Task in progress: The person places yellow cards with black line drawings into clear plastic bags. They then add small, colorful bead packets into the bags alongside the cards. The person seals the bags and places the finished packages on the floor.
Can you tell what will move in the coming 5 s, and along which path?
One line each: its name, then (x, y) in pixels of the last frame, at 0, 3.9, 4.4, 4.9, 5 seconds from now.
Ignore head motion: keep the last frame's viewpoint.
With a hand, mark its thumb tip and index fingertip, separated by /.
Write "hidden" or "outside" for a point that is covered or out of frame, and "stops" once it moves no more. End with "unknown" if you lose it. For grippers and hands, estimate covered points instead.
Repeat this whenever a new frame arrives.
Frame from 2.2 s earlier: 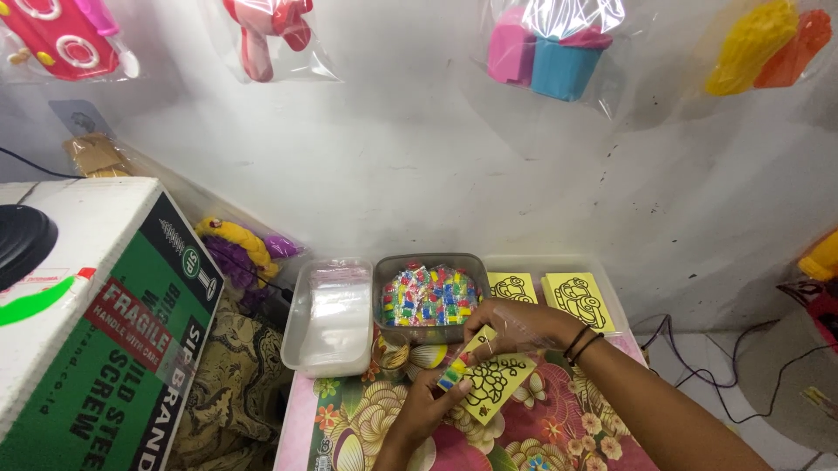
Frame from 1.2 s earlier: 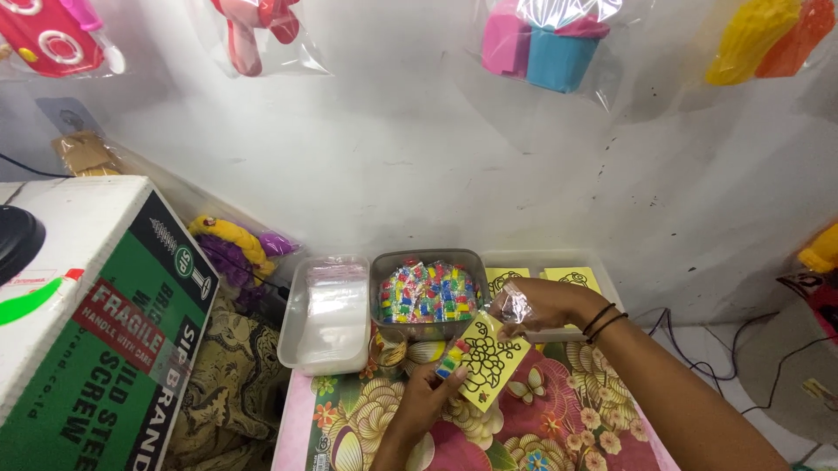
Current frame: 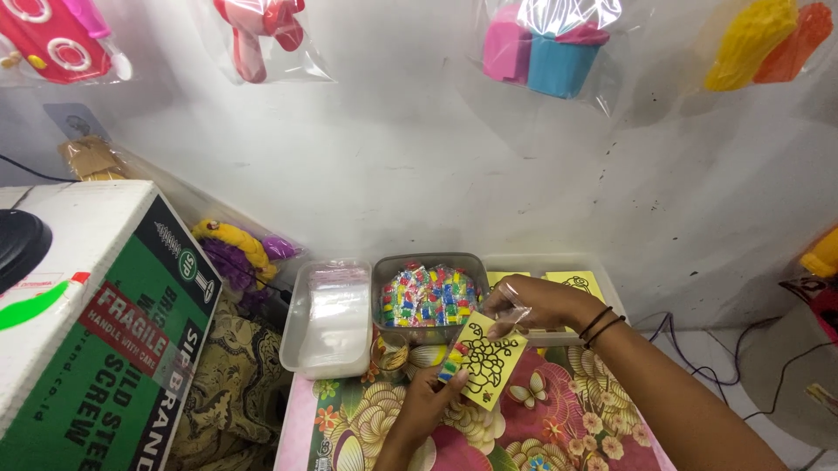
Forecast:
clear plastic bag with yellow grape card and colorful bead packet: (484, 358) hidden (487, 336) (476, 359) (483, 351)
right hand: (494, 343)/(511, 333) (417, 368)/(395, 358) (419, 372)/(400, 360) (475, 325)/(464, 322) (515, 318)/(505, 315)

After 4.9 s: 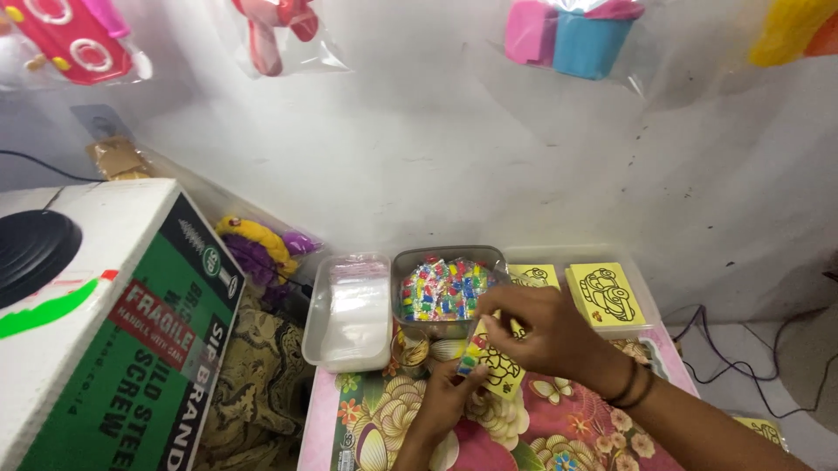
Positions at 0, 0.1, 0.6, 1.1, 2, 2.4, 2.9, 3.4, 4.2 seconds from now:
clear plastic bag with yellow grape card and colorful bead packet: (494, 358) (501, 351) (502, 349) (507, 361) (506, 350) stops
left hand: (483, 370)/(488, 375) (484, 371)/(490, 375) (485, 367)/(493, 369) (484, 372)/(491, 370) (487, 358)/(492, 360) (485, 359)/(484, 342) stops
right hand: (493, 324)/(481, 321) (533, 318)/(523, 314) (570, 345)/(569, 340) (564, 356)/(564, 353) (558, 365)/(556, 352) (559, 365)/(556, 354) (567, 367)/(561, 349) (564, 368)/(558, 349) (569, 370)/(564, 358)

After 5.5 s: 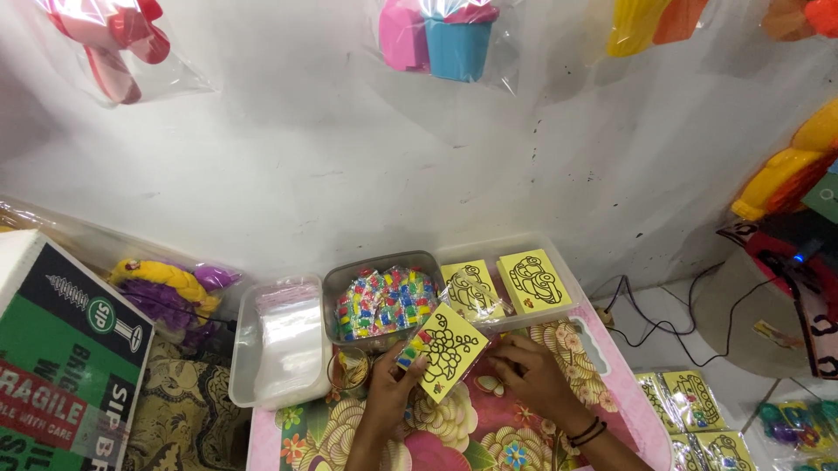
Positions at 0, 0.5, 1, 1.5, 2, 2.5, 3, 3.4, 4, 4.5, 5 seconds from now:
clear plastic bag with yellow grape card and colorful bead packet: (446, 349) (447, 350) (447, 351) (447, 351) (446, 350) (448, 353) (450, 356) (454, 369) (450, 373) (454, 384) (462, 379)
left hand: (424, 359)/(426, 344) (425, 360)/(426, 343) (424, 359)/(426, 342) (425, 359)/(427, 344) (424, 360)/(427, 344) (425, 360)/(427, 343) (426, 363)/(428, 347) (431, 372)/(432, 353) (427, 373)/(431, 357) (433, 382)/(438, 364) (447, 392)/(448, 373)
right hand: (493, 367)/(489, 361) (502, 361)/(496, 350) (504, 352)/(501, 344) (505, 362)/(498, 351) (502, 357)/(497, 349) (505, 350)/(504, 341) (506, 353)/(501, 344) (519, 340)/(533, 318) (523, 343)/(524, 330) (487, 371)/(487, 366) (486, 371)/(489, 367)

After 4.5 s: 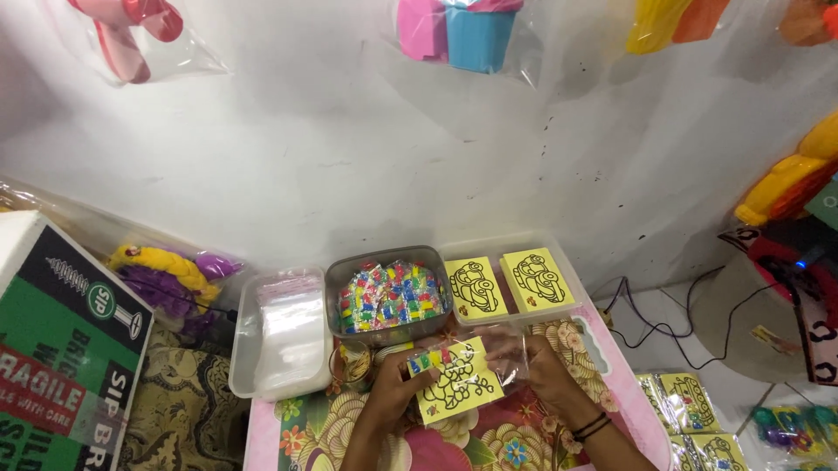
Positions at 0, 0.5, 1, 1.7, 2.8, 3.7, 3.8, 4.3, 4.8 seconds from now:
left hand: (435, 376)/(440, 358) (448, 386)/(450, 368) (451, 388)/(450, 372) (445, 374)/(446, 365) (444, 375)/(445, 367) (444, 373)/(448, 369) (444, 373)/(448, 367) (446, 374)/(447, 370) (450, 378)/(450, 375)
right hand: (489, 366)/(490, 362) (488, 366)/(491, 362) (487, 369)/(494, 368) (488, 366)/(486, 358) (483, 379)/(471, 372) (489, 367)/(474, 360) (488, 366)/(473, 353) (481, 370)/(474, 364) (480, 370)/(474, 355)

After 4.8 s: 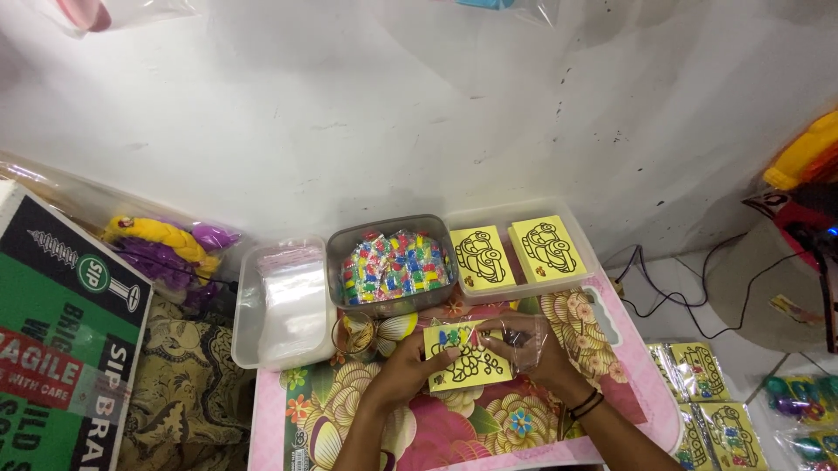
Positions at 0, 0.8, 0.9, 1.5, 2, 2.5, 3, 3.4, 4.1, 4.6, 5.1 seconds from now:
clear plastic bag with yellow grape card and colorful bead packet: (467, 355) (466, 353) (466, 352) (466, 351) (465, 347) (462, 342) (454, 331) (468, 329) (482, 350) (471, 345) (472, 344)
left hand: (454, 354)/(455, 351) (452, 352)/(453, 348) (451, 351)/(451, 346) (452, 350)/(453, 346) (450, 347)/(452, 340) (444, 345)/(448, 338) (437, 336)/(441, 329) (445, 346)/(454, 329) (453, 349)/(459, 338) (451, 346)/(452, 326) (451, 347)/(452, 328)
right hand: (486, 347)/(480, 331) (488, 343)/(480, 331) (491, 343)/(487, 331) (489, 342)/(476, 334) (536, 314)/(499, 315) (524, 323)/(527, 338) (531, 321)/(527, 325) (504, 339)/(502, 326) (508, 328)/(510, 326) (506, 355)/(489, 311) (494, 346)/(488, 312)

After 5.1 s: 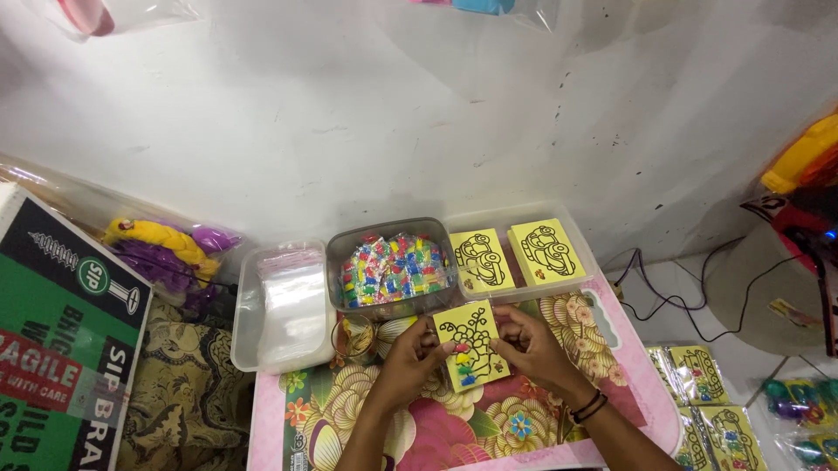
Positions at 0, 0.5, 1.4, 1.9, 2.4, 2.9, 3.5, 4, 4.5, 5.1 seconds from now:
clear plastic bag with yellow grape card and colorful bead packet: (471, 345) (471, 344) (473, 347) (471, 352) (474, 356) (473, 359) (472, 363) (474, 360) (464, 344) (465, 344)
left hand: (451, 348)/(452, 329) (453, 348)/(453, 330) (446, 341)/(444, 321) (443, 339)/(434, 302) (434, 330)/(440, 317) (435, 332)/(437, 329) (434, 330)/(436, 331) (447, 341)/(448, 319) (433, 327)/(435, 339) (436, 328)/(435, 342)
right hand: (493, 347)/(488, 313) (488, 346)/(487, 299) (495, 344)/(499, 292) (495, 344)/(491, 300) (495, 342)/(488, 306) (495, 344)/(490, 318) (498, 338)/(495, 335) (498, 333)/(494, 330) (498, 349)/(493, 299) (491, 346)/(489, 294)

